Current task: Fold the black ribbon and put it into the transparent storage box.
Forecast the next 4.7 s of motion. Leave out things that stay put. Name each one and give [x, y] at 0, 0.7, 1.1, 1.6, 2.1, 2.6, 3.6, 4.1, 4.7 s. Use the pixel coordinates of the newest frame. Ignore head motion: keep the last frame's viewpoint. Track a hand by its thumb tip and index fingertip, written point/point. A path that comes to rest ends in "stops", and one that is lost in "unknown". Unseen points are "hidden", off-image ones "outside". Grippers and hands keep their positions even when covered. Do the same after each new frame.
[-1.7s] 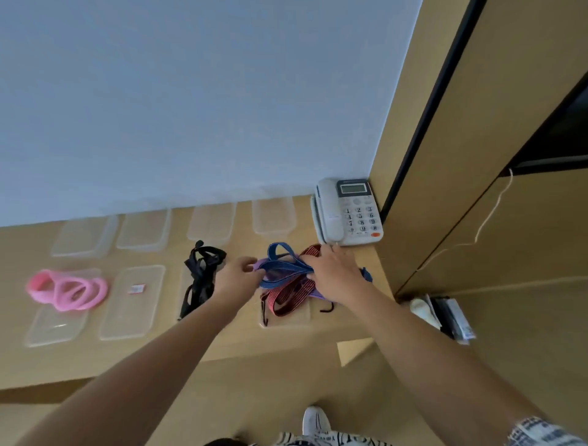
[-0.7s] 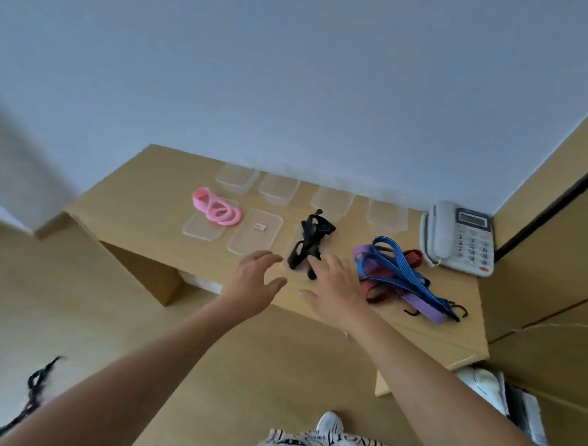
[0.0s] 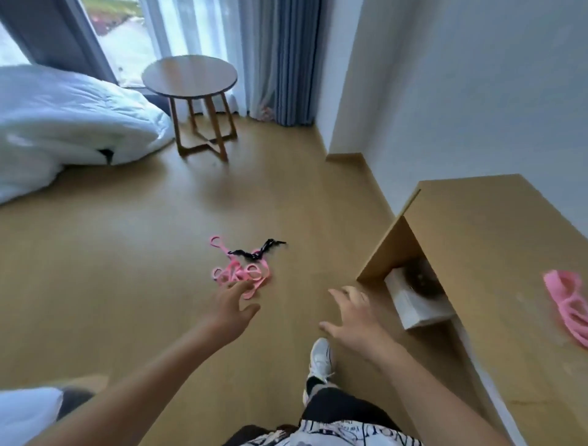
black ribbon with hooks: [257, 253] [257, 253] [257, 253] [259, 253] [237, 249] [226, 250] [223, 202] [249, 112] [377, 130]
pink ribbon with loop ends: [264, 271] [264, 271] [264, 271] [264, 271] [264, 271] [264, 271] [244, 204] [276, 124] [379, 163]
left hand: [258, 304]/[253, 285] [228, 237]/[220, 237] [231, 246]/[226, 247] [233, 270]/[229, 272] [239, 255]/[240, 249] [224, 251]/[227, 252] [228, 201]/[224, 206] [260, 98]/[256, 107] [396, 117]/[396, 115]
right hand: [319, 320]/[331, 286] [276, 233]/[279, 227] [256, 247]/[259, 244] [251, 264]/[252, 256] [239, 256]/[240, 255] [246, 262]/[241, 256] [243, 205]/[242, 202] [267, 131]/[272, 106] [379, 143]/[395, 133]

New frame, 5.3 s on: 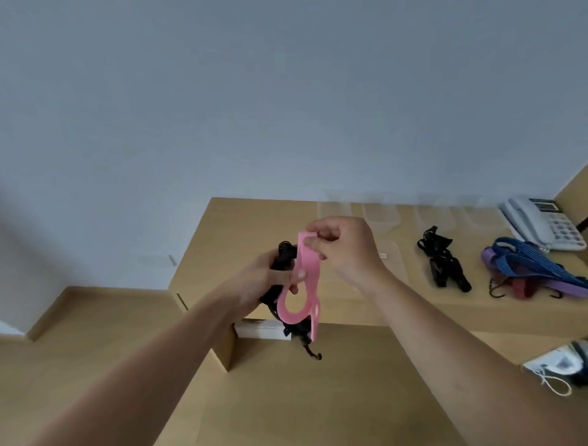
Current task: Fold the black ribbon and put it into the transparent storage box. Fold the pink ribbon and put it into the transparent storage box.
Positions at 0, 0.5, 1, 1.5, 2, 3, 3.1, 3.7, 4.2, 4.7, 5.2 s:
black ribbon with hooks: [279, 290] [278, 260] [271, 267] [297, 250] [362, 239] [430, 251] [430, 245] [435, 252] stops
pink ribbon with loop ends: [306, 280] [316, 243] [325, 246] [326, 256] [319, 254] stops
left hand: [308, 271]/[308, 271] [306, 243]/[304, 239] [288, 218]/[287, 222] [317, 201]/[314, 212] [373, 188]/[363, 198] [403, 239]/[402, 238] [396, 240]/[394, 238] [247, 359]/[232, 347] outside outside outside
right hand: [305, 239]/[306, 227] [327, 218]/[326, 218] [345, 227]/[344, 230] [335, 224]/[336, 229] [358, 233]/[358, 225] [428, 255]/[452, 236] [424, 250]/[446, 229] [285, 339]/[279, 308] outside outside outside

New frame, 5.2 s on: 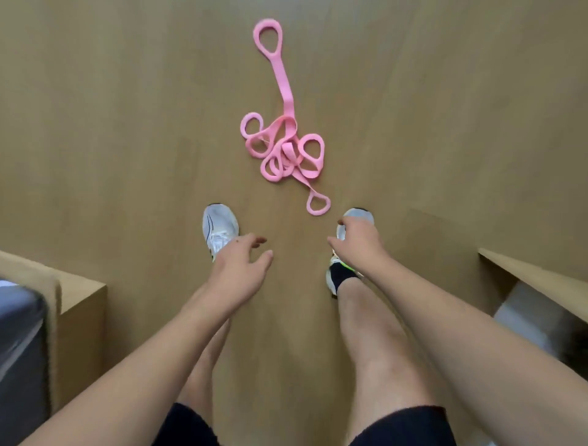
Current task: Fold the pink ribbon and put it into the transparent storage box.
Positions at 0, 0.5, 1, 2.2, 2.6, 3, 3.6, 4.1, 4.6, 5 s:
pink ribbon with loop ends: [300, 177] [288, 188] [226, 202] hidden hidden hidden hidden outside hidden outside
left hand: [269, 248]/[266, 237] [243, 223]/[243, 216] [222, 217]/[231, 216] unknown
right hand: [330, 236]/[341, 223] [292, 206]/[291, 203] [207, 212]/[215, 216] unknown

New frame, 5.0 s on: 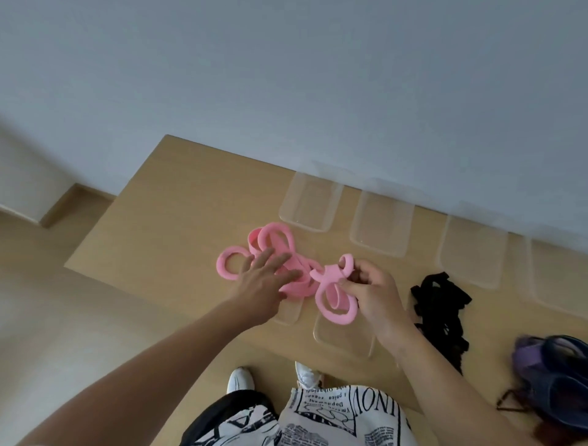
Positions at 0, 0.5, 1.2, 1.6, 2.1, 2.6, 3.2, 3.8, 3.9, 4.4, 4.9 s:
pink ribbon with loop ends: [334, 285] [343, 286] [268, 275] [260, 284] [263, 289] stops
left hand: [279, 300]/[297, 275] [246, 245]/[250, 238] [237, 292]/[251, 265] [189, 322]/[189, 303] [66, 444]/[60, 420] outside outside outside outside outside outside
right hand: [339, 283]/[336, 268] [349, 286]/[344, 272] [269, 275]/[261, 266] [263, 276]/[262, 265] [119, 412]/[124, 369] outside outside outside outside outside outside

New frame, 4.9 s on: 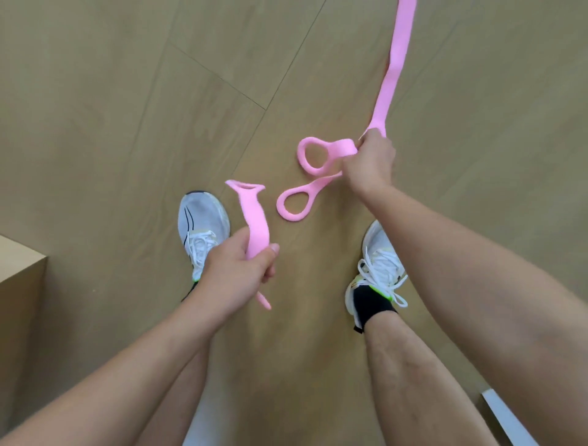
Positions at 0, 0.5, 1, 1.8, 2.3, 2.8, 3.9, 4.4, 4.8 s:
pink ribbon with loop ends: [331, 164] hidden hidden hidden hidden outside outside outside outside

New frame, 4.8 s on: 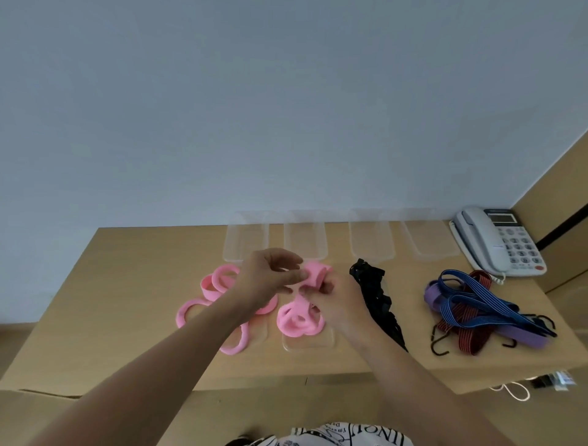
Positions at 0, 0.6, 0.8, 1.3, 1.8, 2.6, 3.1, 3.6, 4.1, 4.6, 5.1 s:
pink ribbon with loop ends: [301, 303] [300, 309] [302, 311] [305, 321] [302, 332] hidden hidden hidden hidden hidden hidden
left hand: [308, 275]/[303, 263] [291, 304]/[293, 302] [284, 309]/[287, 307] [285, 323]/[275, 309] outside outside outside outside outside outside unknown
right hand: [301, 287]/[306, 293] [319, 300]/[331, 295] [326, 297]/[337, 297] [303, 318]/[302, 301] outside/[198, 411] outside outside outside outside outside unknown

